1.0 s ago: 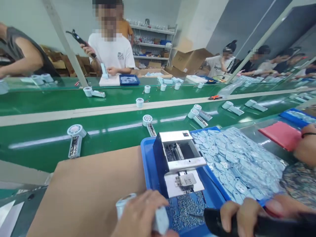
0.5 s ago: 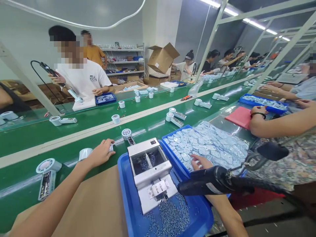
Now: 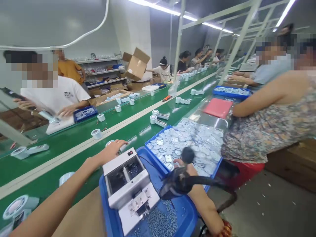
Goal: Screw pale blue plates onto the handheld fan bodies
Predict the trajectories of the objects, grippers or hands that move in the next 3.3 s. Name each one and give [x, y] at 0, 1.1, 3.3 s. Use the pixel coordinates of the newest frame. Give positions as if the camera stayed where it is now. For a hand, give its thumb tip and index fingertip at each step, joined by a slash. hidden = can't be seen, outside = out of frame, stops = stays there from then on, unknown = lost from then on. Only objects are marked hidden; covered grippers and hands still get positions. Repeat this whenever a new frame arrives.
pale blue handheld fan body: [113, 145] [120, 143] [37, 231]
left hand: [127, 152]/[128, 146] [127, 143]/[130, 138] outside/[37, 210]
right hand: [174, 165]/[174, 164] [172, 166]/[174, 166] outside

